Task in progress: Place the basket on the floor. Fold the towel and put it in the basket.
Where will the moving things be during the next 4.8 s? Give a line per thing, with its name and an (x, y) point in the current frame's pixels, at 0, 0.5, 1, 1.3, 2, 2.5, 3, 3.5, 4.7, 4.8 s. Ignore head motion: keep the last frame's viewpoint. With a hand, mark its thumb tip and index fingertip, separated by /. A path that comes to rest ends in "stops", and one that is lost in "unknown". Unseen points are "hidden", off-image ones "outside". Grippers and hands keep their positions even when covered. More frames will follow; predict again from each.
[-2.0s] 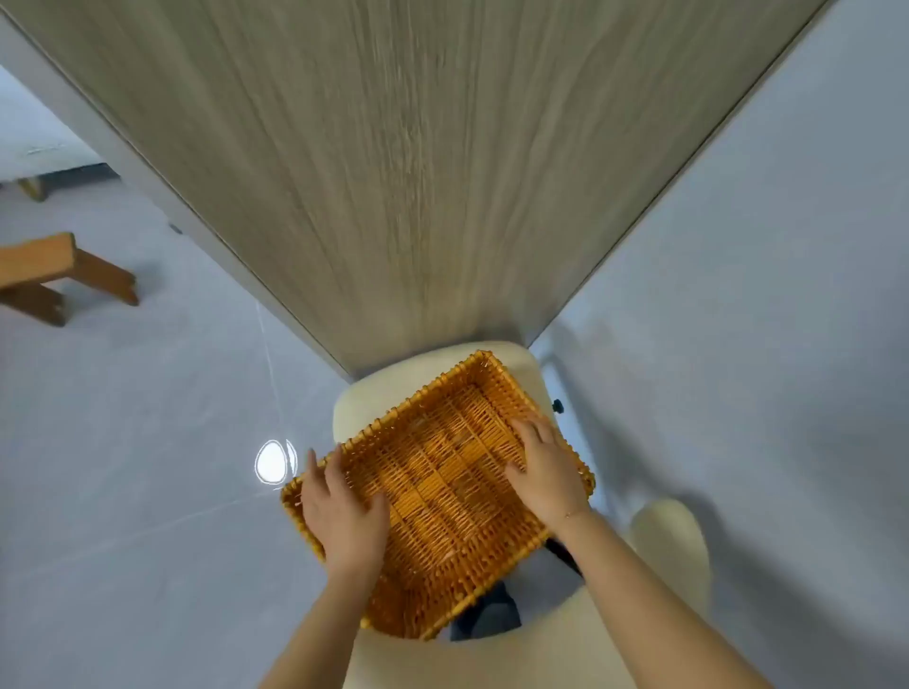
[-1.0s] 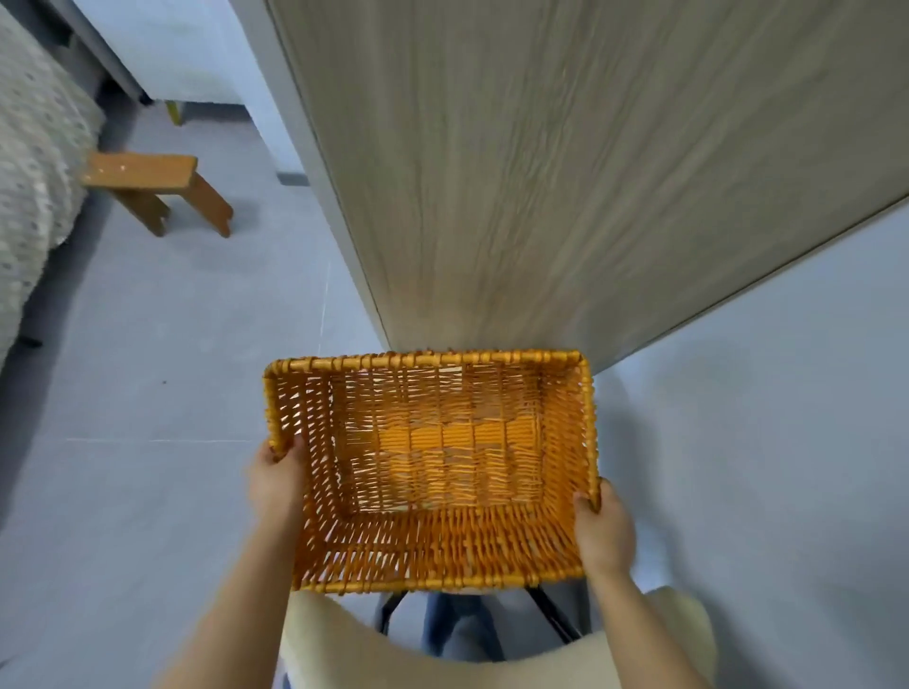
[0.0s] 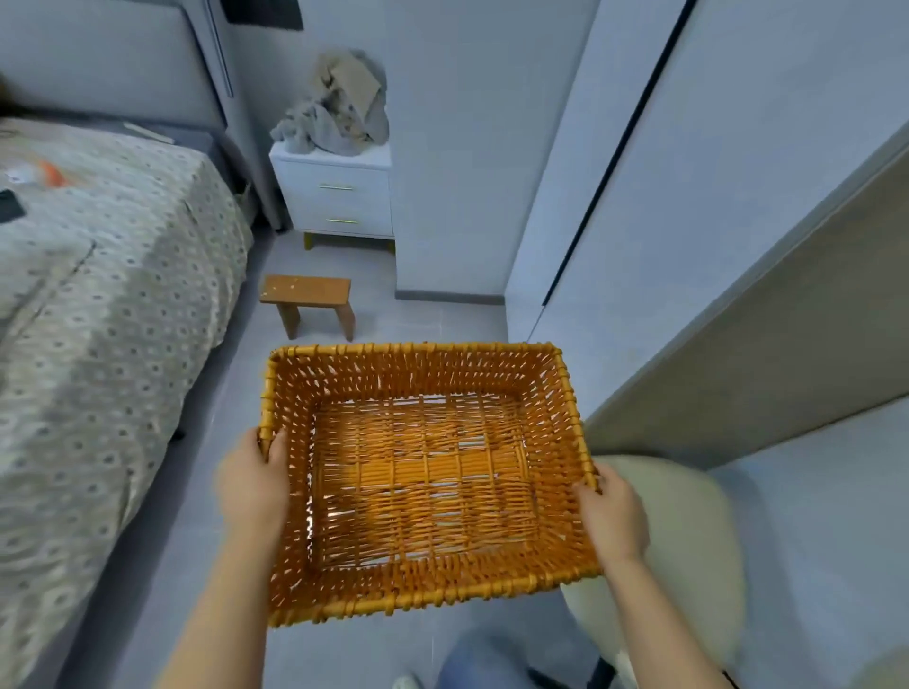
orange wicker basket: (426, 477) (363, 334) (354, 239) (368, 231) (435, 286) (436, 306) (424, 256) (424, 256) hidden hidden
left hand: (276, 432)/(275, 458) (256, 309)/(260, 324) (279, 204)/(281, 211) (311, 194)/(309, 198) (398, 269)/(392, 268) (392, 298)/(392, 298) (360, 167)/(366, 169) (274, 61)/(282, 59) (288, 90)/(292, 74) (297, 111)/(297, 93)
right hand: (581, 480)/(572, 474) (480, 323)/(476, 313) (394, 252)/(447, 258) (388, 252)/(410, 274) (424, 311)/(437, 316) (420, 323)/(436, 332) (371, 193)/(376, 186) (317, 74)/(314, 69) (306, 93)/(307, 82) (304, 109)/(308, 96)

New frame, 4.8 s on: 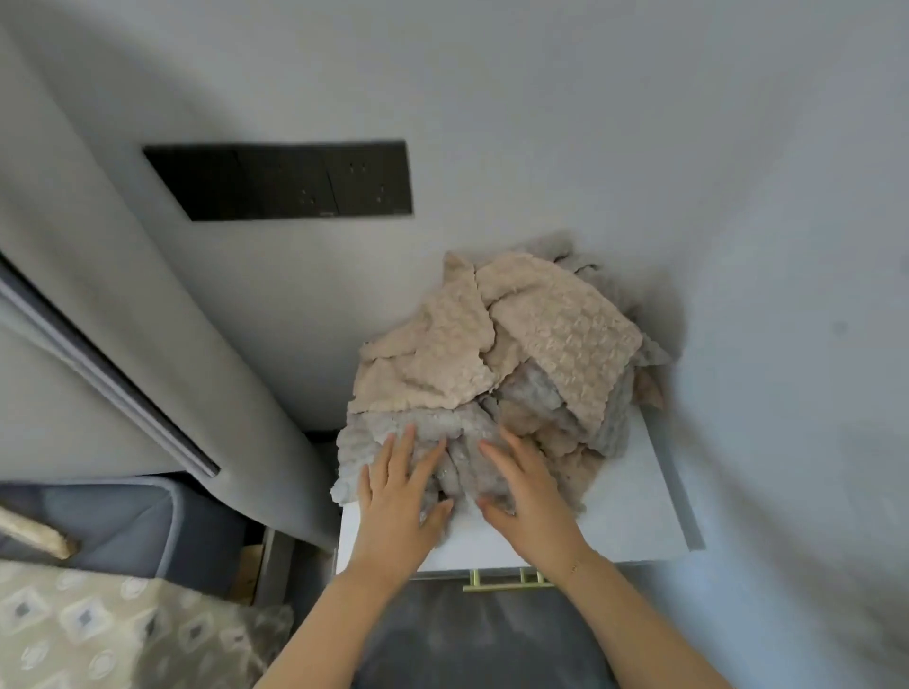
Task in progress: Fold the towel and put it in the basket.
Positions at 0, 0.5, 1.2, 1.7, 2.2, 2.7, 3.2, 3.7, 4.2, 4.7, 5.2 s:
gray textured towel: (469, 452) (459, 414) (466, 415) (477, 440) (466, 413) (484, 457) (481, 515) (493, 491) (574, 477) (490, 579) (471, 532)
gray textured towel: hidden (437, 480) (436, 471) (409, 496) stops
left hand: (449, 495)/(444, 435) (451, 431)/(447, 397) (449, 425)/(444, 398) (461, 497)/(461, 465) (458, 456)/(429, 418) (424, 472)/(414, 454) (482, 522)/(465, 489) (451, 449)/(455, 464) (428, 471)/(447, 469) (424, 603)/(398, 618) (396, 504)/(384, 524)
right hand: (476, 494)/(477, 439) (472, 429)/(471, 396) (491, 437)/(478, 426) (517, 475)/(528, 449) (498, 418)/(485, 406) (551, 449)/(527, 458) (551, 470)/(541, 477) (602, 464)/(596, 456) (711, 505)/(686, 466) (587, 596)/(573, 572) (548, 478)/(581, 508)

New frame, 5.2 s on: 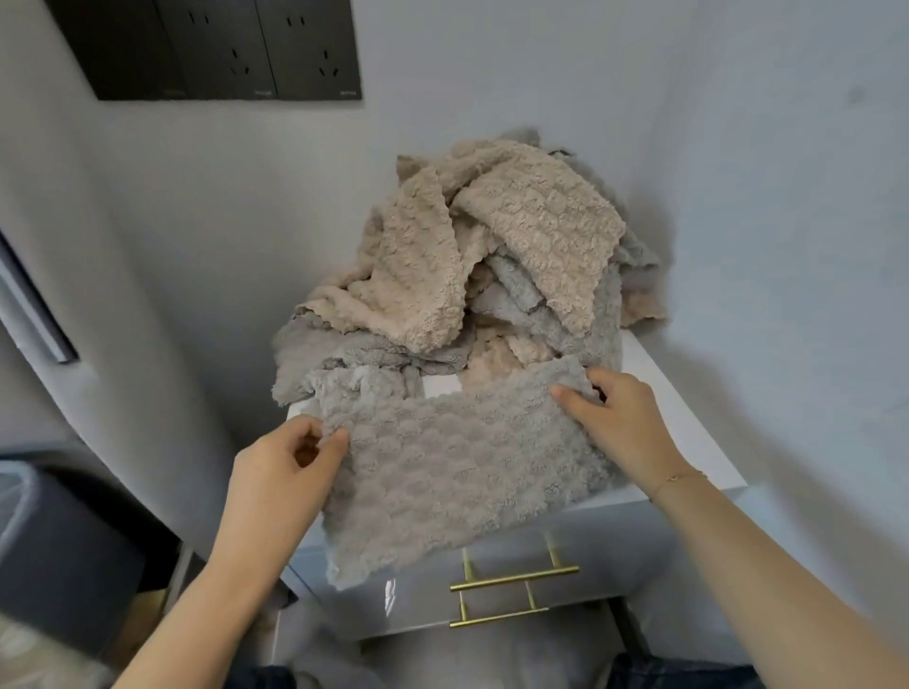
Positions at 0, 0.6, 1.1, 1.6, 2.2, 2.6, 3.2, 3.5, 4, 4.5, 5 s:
gray textured towel: (454, 466) (466, 451) (461, 457) (493, 284) (481, 420) (486, 452) (480, 468) (485, 479) (485, 466) (492, 457) (496, 473)
left hand: (342, 425)/(324, 460) (363, 441)/(351, 427) (342, 439)/(338, 434) (428, 172)/(445, 168) (435, 502)/(464, 477) (448, 535)/(450, 554) (449, 520)/(439, 534) (474, 589)/(457, 513) (472, 525)/(469, 536) (485, 556)/(489, 494) (449, 547)/(478, 505)
right hand: (552, 385)/(604, 408) (455, 508)/(444, 489) (414, 536)/(420, 539) (562, 190)/(549, 192) (553, 496)/(540, 464) (548, 522)/(539, 529) (515, 563)/(494, 536) (538, 568)/(511, 542) (530, 518)/(524, 495) (531, 514)/(521, 476) (533, 585)/(510, 504)

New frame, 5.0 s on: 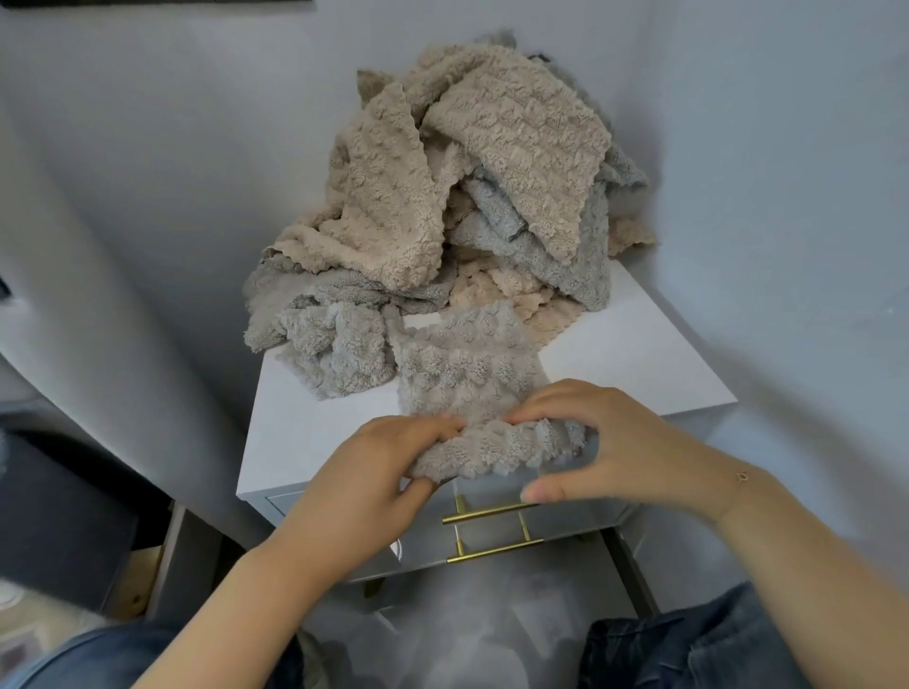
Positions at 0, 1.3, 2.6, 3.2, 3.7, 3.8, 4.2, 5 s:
gray textured towel: (480, 398) (488, 420) (473, 387) (479, 386) (473, 367) (470, 368) (481, 359) outside
left hand: (435, 475)/(463, 433) (448, 496)/(463, 458) (460, 475)/(450, 398) (447, 369)/(403, 406) (456, 377)/(456, 352) (456, 400)/(453, 346) (467, 338)/(448, 305) outside/(902, 663)
right hand: (522, 503)/(497, 427) (511, 366)/(490, 352) (508, 451)/(496, 395) (522, 356)/(546, 374) (492, 395)/(480, 346) (499, 386)/(482, 339) (514, 348)/(509, 315) outside

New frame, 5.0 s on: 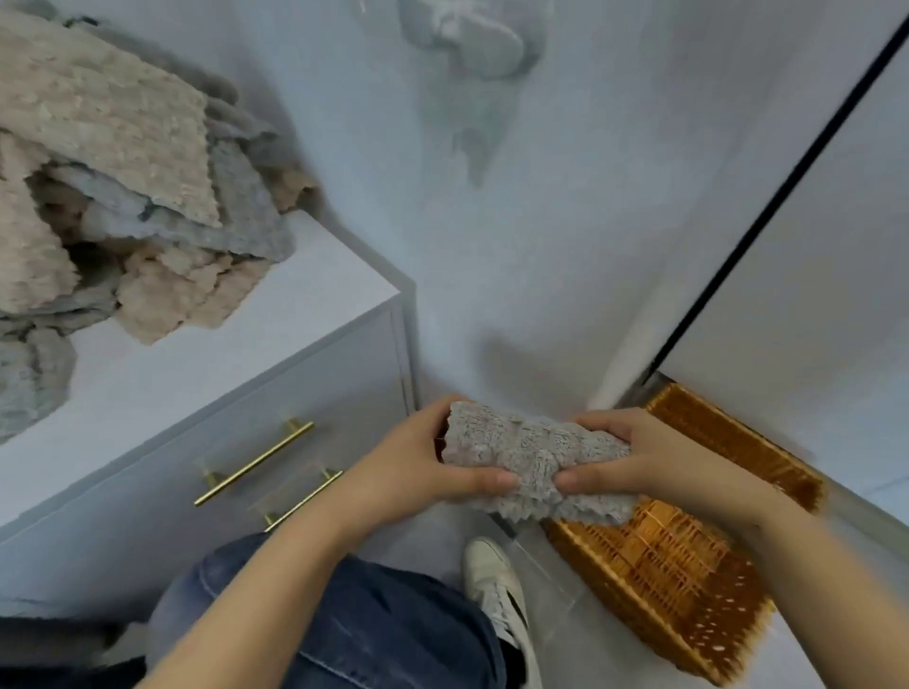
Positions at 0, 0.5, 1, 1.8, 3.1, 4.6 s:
gray textured towel: (537, 460) (721, 547) (656, 610) (656, 640) (658, 647) (655, 634)
left hand: (514, 483)/(501, 419) (696, 551)/(675, 501) (647, 587)/(647, 581) (643, 612)/(643, 609) (641, 615)/(635, 604) (632, 601)/(634, 593)
right hand: (552, 484)/(531, 446) (734, 578)/(738, 554) (687, 625)/(682, 594) (670, 646)/(685, 623) (666, 646)/(682, 648) (672, 659)/(678, 618)

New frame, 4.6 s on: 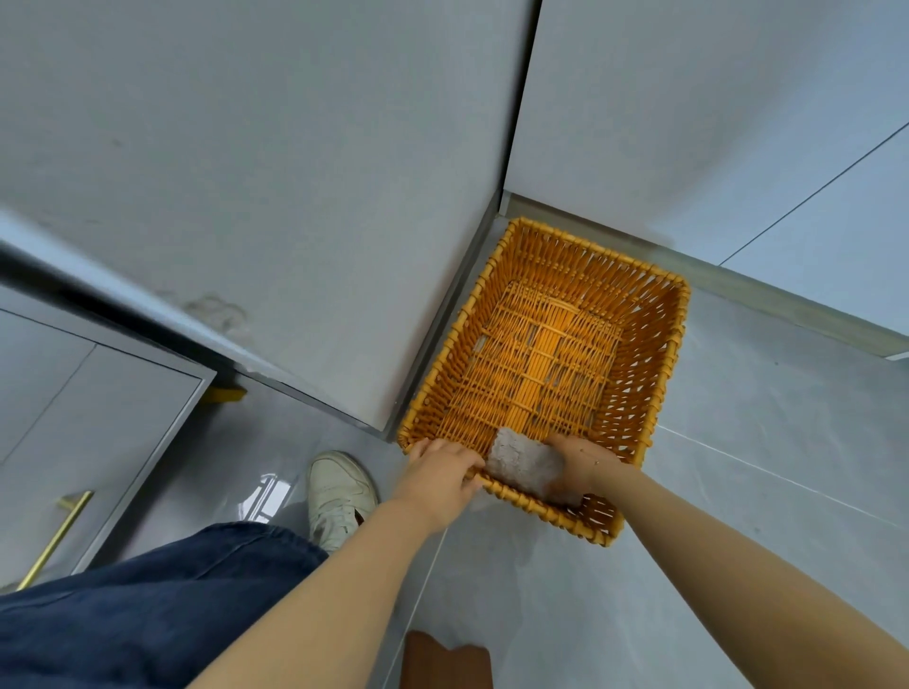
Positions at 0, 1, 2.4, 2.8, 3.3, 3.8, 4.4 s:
gray textured towel: (528, 465) outside hidden hidden hidden hidden hidden
left hand: (483, 470)/(487, 455) outside unknown
right hand: (542, 487)/(546, 440) outside unknown

